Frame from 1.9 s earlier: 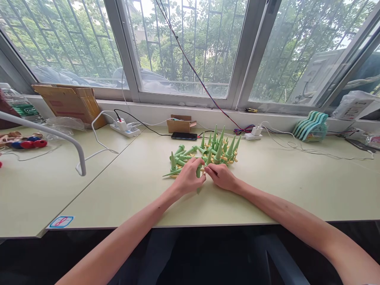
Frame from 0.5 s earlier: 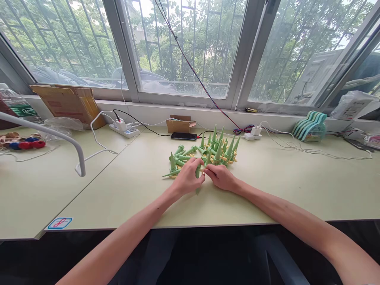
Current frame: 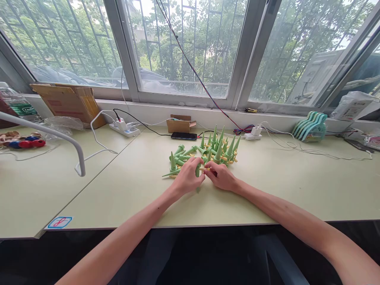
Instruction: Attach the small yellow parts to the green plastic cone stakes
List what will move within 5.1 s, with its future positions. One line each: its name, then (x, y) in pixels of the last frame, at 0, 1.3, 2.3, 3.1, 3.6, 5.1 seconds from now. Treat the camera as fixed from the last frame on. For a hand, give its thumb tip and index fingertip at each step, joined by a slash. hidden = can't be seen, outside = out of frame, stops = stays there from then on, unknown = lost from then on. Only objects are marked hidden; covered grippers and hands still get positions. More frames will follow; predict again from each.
small yellow plastic part: (204, 169) (203, 171) (204, 171) (208, 168) (209, 168) (205, 177)
left hand: (202, 173)/(205, 166) (203, 174)/(205, 167) (204, 174)/(206, 167) (206, 166)/(208, 164) (204, 168)/(206, 163) (208, 165)/(201, 172)
right hand: (206, 171)/(205, 171) (206, 170)/(208, 175) (206, 170)/(212, 177) (211, 165)/(215, 173) (211, 164)/(216, 174) (203, 179)/(208, 181)

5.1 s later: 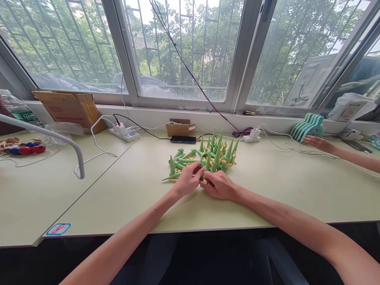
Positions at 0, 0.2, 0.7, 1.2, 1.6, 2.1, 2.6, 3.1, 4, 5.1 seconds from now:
green plastic cone stake: (202, 175) (202, 175) (202, 176) (202, 175) (200, 170) (199, 168) (190, 156) (206, 142) (208, 149) (202, 147)
left hand: (207, 169)/(200, 175) (207, 169)/(199, 176) (207, 169)/(199, 176) (206, 168)/(198, 175) (202, 165)/(197, 170) (201, 165)/(197, 169) (195, 151)/(190, 157) (213, 140)/(206, 146) (214, 147)/(207, 152) (200, 167)/(204, 155)

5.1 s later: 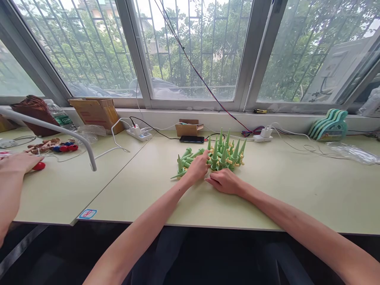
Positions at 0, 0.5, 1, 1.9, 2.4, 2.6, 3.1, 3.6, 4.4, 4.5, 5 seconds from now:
green plastic cone stake: (179, 176) (179, 176) (179, 176) (199, 178) (204, 174) (205, 174) (206, 173) (198, 168) stops
left hand: (208, 165)/(212, 154) (208, 165)/(210, 155) (205, 165)/(206, 160) (194, 180)/(195, 182) (201, 173)/(199, 176) (201, 170)/(195, 181) (204, 167)/(201, 174) (200, 164)/(197, 170) (193, 164)/(190, 170) (191, 172)/(187, 177) (200, 181)/(195, 186)
right hand: (208, 179)/(216, 185) (208, 179)/(217, 185) (208, 180)/(217, 184) (208, 179)/(206, 171) (208, 179)/(213, 179) (208, 179)/(214, 180) (209, 180)/(213, 180) (211, 176)/(209, 170) (212, 175)/(209, 171) (212, 175)/(209, 171) (210, 176)/(207, 174)

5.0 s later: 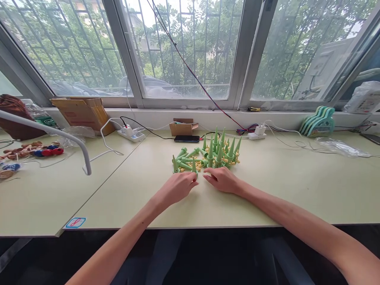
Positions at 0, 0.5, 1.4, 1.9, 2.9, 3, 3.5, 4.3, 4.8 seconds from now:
green plastic cone stake: (194, 167) (194, 167) (194, 167) (194, 168) (194, 169) (195, 170) (198, 177) stops
small yellow plastic part: hidden hidden (203, 176) (201, 194) (203, 180) (203, 178) (205, 174) stops
left hand: (196, 181)/(192, 186) (204, 176)/(201, 179) (208, 181)/(204, 175) (199, 169)/(196, 175) (198, 166)/(196, 170) (199, 166)/(195, 171) (205, 168)/(199, 174) stops
right hand: (206, 176)/(203, 174) (206, 176)/(208, 182) (206, 176)/(208, 182) (202, 190)/(201, 184) (205, 179)/(206, 183) (205, 178)/(205, 181) (209, 173)/(205, 175) stops

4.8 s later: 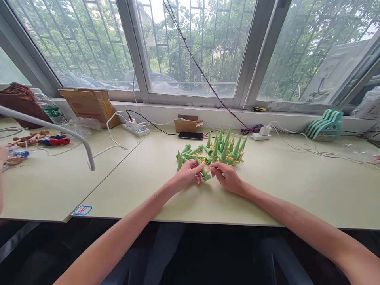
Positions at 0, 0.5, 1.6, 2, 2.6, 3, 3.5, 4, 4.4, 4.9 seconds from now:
green plastic cone stake: (204, 173) (204, 173) (202, 168) (202, 171) (201, 169) (202, 169) (204, 170) (207, 163) (207, 164) (211, 174)
left hand: (208, 164)/(200, 170) (208, 164)/(201, 170) (208, 163)/(199, 169) (208, 167)/(201, 172) (206, 162)/(197, 168) (207, 165)/(198, 169) (209, 166)/(201, 171) (201, 156)/(200, 163) (207, 160)/(205, 163) (211, 171)/(209, 161)
right hand: (213, 169)/(209, 171) (213, 168)/(211, 171) (211, 169)/(211, 173) (211, 169)/(216, 178) (208, 174)/(206, 168) (208, 174)/(206, 171) (211, 173)/(213, 179) (214, 166)/(213, 170) (213, 168)/(212, 171) (216, 165)/(218, 172)

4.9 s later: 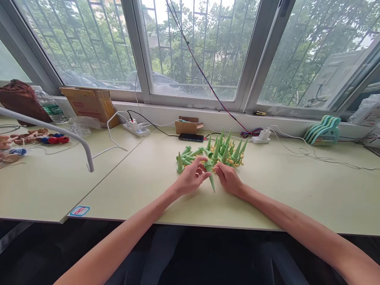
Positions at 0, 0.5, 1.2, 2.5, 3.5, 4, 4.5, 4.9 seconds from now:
green plastic cone stake: (211, 177) (209, 173) (209, 169) (209, 169) (212, 168) (209, 169) (211, 172) (209, 167)
left hand: (211, 173)/(209, 163) (210, 168)/(206, 161) (207, 162)/(209, 182) (209, 164)/(208, 186) (212, 174)/(211, 169) (209, 172)/(204, 168) (212, 166)/(208, 180) (215, 176)/(208, 180)

